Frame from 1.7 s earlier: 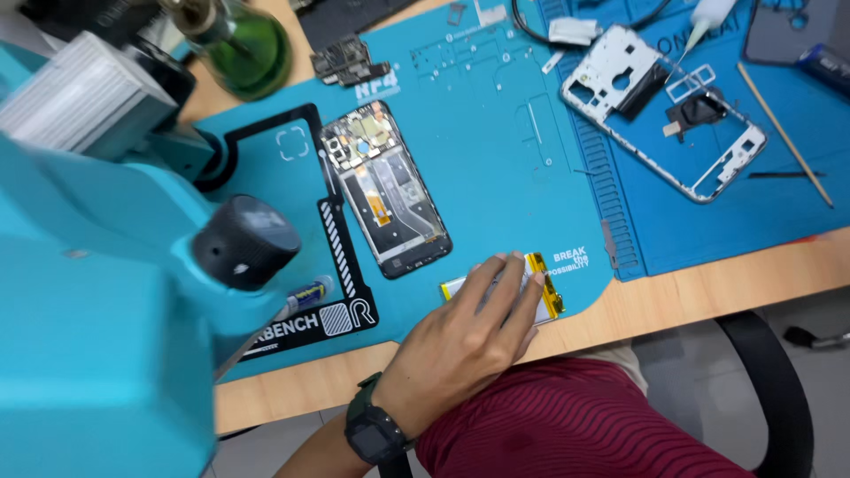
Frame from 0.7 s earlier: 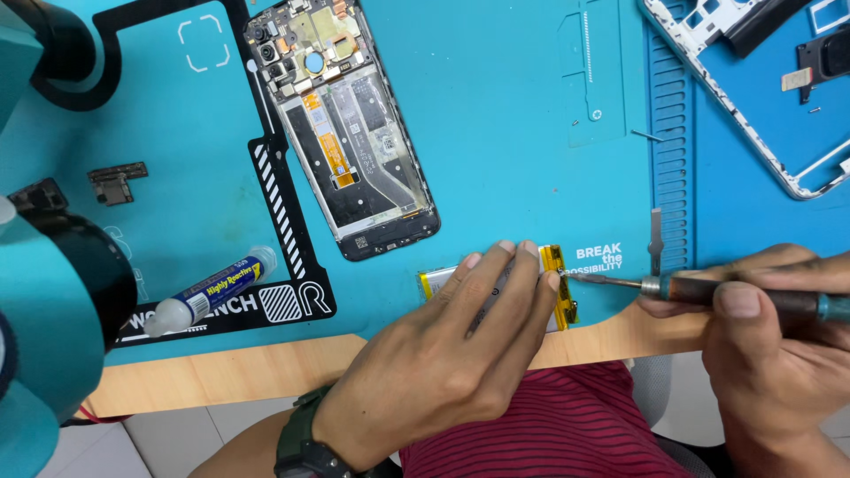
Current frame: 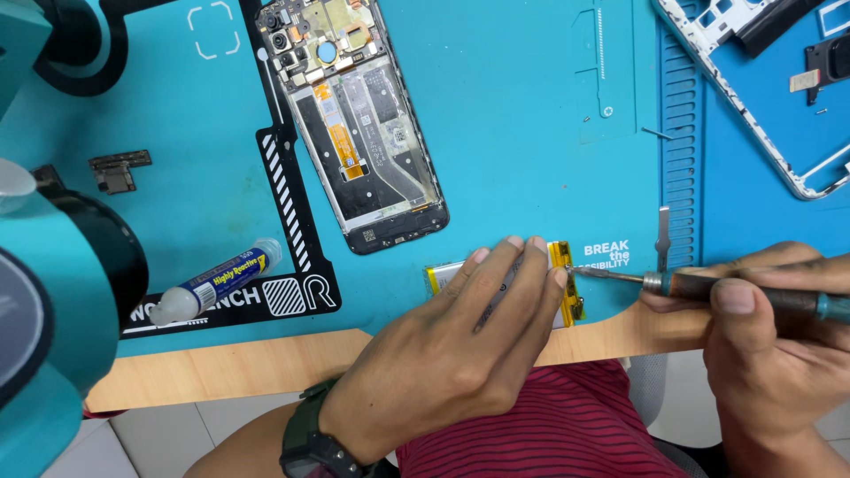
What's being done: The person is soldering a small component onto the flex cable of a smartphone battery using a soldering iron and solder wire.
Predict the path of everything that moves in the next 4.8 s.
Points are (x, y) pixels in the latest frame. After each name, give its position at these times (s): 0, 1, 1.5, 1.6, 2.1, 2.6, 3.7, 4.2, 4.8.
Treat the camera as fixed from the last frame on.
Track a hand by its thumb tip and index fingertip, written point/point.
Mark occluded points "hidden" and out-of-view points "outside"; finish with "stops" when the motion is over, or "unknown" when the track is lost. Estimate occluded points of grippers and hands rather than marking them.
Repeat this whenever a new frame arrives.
soldering iron with teal handle: (768, 299) (775, 250) (765, 225) (764, 223) (761, 226) (760, 225) (760, 225) (762, 218) (762, 214)
left hand: (544, 317)/(562, 278) (555, 306)/(556, 281) (555, 306)/(553, 285) (560, 301)/(551, 283) stops
right hand: (735, 274)/(749, 287) (733, 227)/(746, 236) (700, 212)/(722, 213) (701, 208)/(711, 226) (699, 217)/(727, 212) (699, 215)/(720, 214) (698, 218)/(710, 223) (702, 203)/(719, 210) (704, 197)/(713, 213)

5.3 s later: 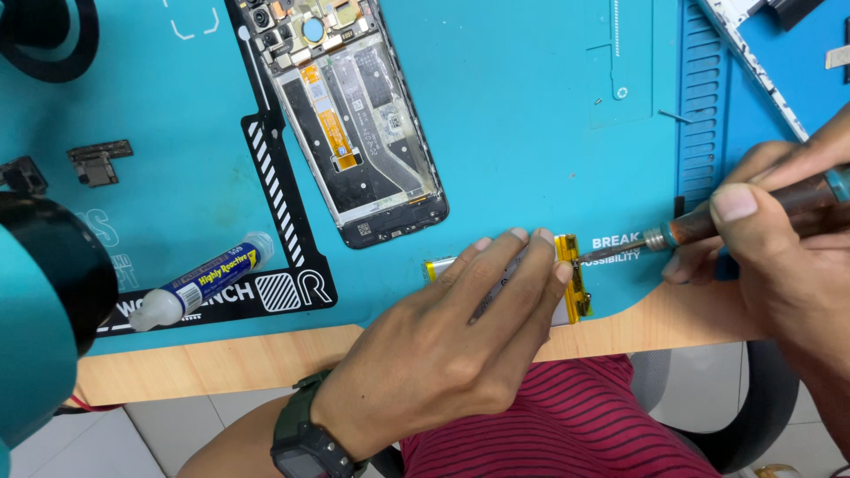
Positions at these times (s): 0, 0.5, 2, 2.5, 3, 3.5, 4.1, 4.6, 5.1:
soldering iron with teal handle: (789, 202) (782, 294) (755, 321) (755, 318) (753, 320) (746, 337) (811, 315) (771, 300) (782, 299)
left hand: (563, 298)/(558, 272) (555, 297)/(554, 270) (555, 301)/(557, 271) (551, 307)/(560, 270) (551, 306)/(559, 267) (549, 307)/(561, 269) (552, 308)/(561, 271) stops
right hand: (723, 187)/(742, 205) (743, 295)/(709, 265) (717, 310)/(701, 284) (716, 310)/(705, 280) (709, 315)/(702, 273) (705, 348)/(683, 286) (784, 309)/(718, 307) (725, 290)/(708, 274) (736, 284)/(700, 258)

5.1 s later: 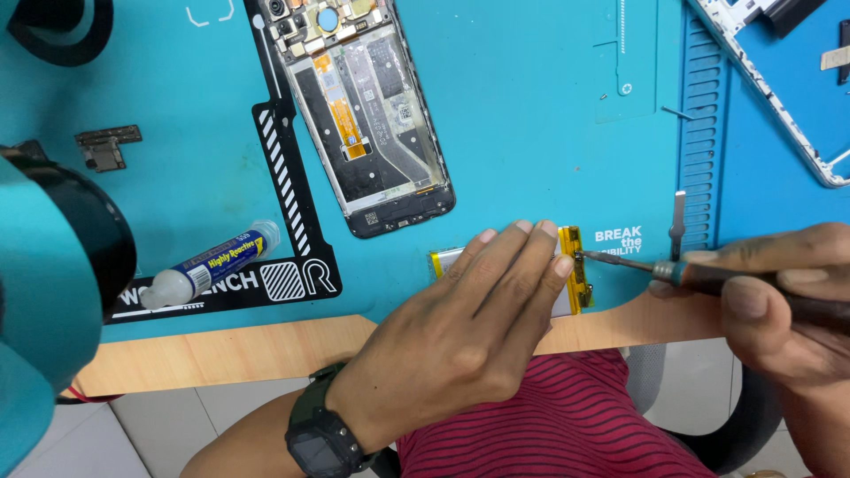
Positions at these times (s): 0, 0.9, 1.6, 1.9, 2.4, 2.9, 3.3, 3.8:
soldering iron with teal handle: (778, 297) (777, 275) (776, 270) (791, 277) (782, 288) (780, 293) (775, 295) (819, 296)
right hand: (734, 282)/(698, 258) (723, 252)/(693, 262) (714, 245)/(693, 274) (734, 251)/(699, 266) (717, 266)/(694, 268) (711, 274)/(687, 266) (712, 271)/(693, 272) (771, 265)/(719, 278)

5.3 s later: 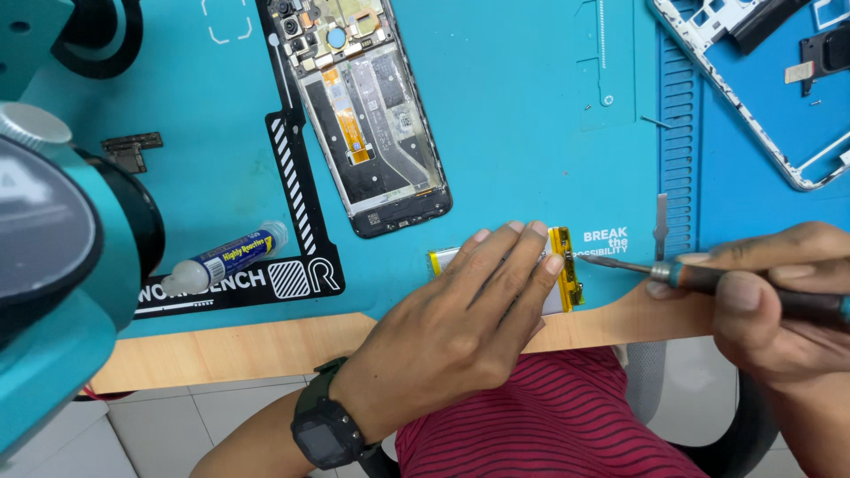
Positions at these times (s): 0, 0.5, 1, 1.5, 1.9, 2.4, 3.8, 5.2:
soldering iron with teal handle: (781, 297) (750, 293) (749, 293) (749, 295) (762, 302) (740, 304) (737, 309) (740, 321)
right hand: (731, 273)/(696, 267) (692, 276)/(674, 267) (692, 276)/(670, 270) (691, 272)/(673, 266) (712, 273)/(689, 274) (684, 276)/(674, 273) (673, 286)/(663, 270) (678, 300)/(663, 281)

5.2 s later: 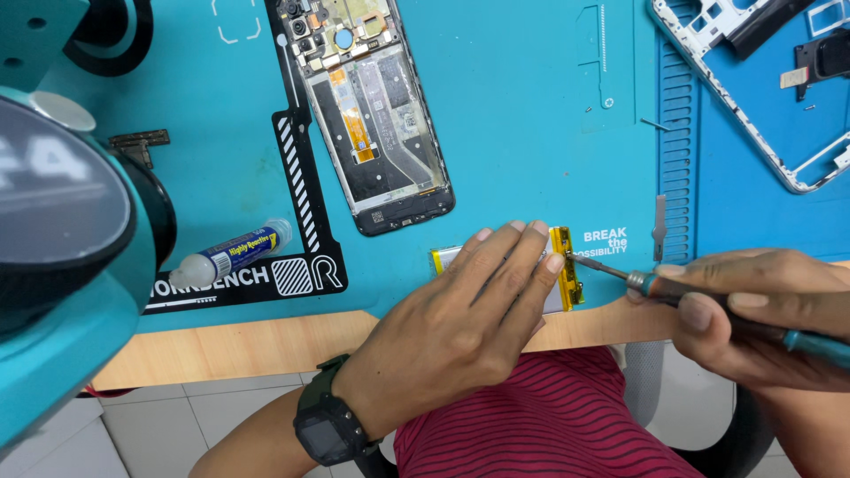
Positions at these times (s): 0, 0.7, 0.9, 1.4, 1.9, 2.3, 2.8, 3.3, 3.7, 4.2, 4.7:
soldering iron with teal handle: (738, 321) (779, 320) (752, 324) (738, 318) (738, 316) (752, 323) (744, 321) (738, 318) (778, 328) (741, 316) (800, 315)
right hand: (678, 301)/(663, 282) (730, 291)/(719, 279) (696, 303)/(681, 286) (678, 299)/(661, 283) (682, 293)/(672, 280) (694, 299)/(683, 277) (679, 296)/(663, 283) (673, 298)/(658, 285) (726, 290)/(704, 286) (678, 294)/(664, 278) (765, 272)/(727, 295)

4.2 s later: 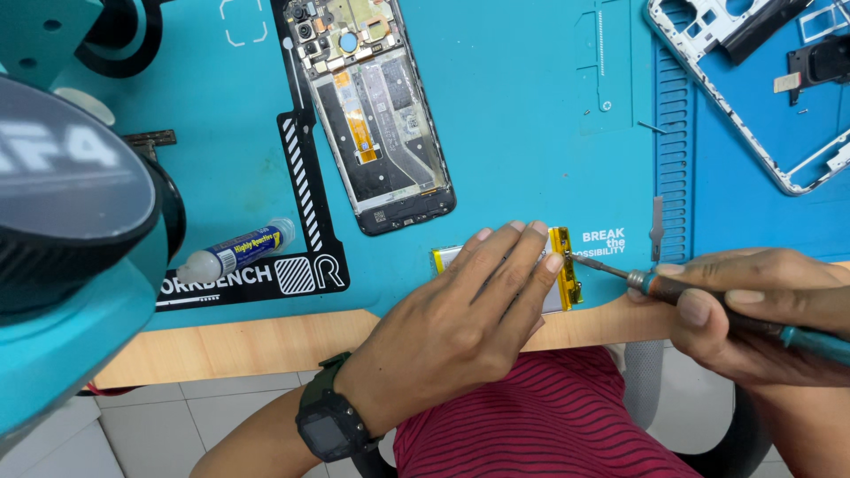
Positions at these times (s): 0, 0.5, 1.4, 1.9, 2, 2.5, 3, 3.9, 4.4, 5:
silver phone battery with yellow tape: (505, 272) (504, 272) (512, 292) (518, 300) (510, 291) stops
soldering iron with teal handle: (737, 317) (793, 315) outside hidden hidden hidden hidden hidden hidden hidden
left hand: (541, 310)/(555, 264) (543, 308)/(556, 265) (521, 346)/(549, 291) (521, 388)/(540, 348) (463, 366)/(467, 349) (421, 317)/(387, 296) (730, 345)/(742, 341) (728, 253)/(782, 261) (453, 430)/(448, 454) (335, 334)/(280, 354)
right hand: (674, 296)/(661, 281) (759, 273)/(722, 296) outside unknown

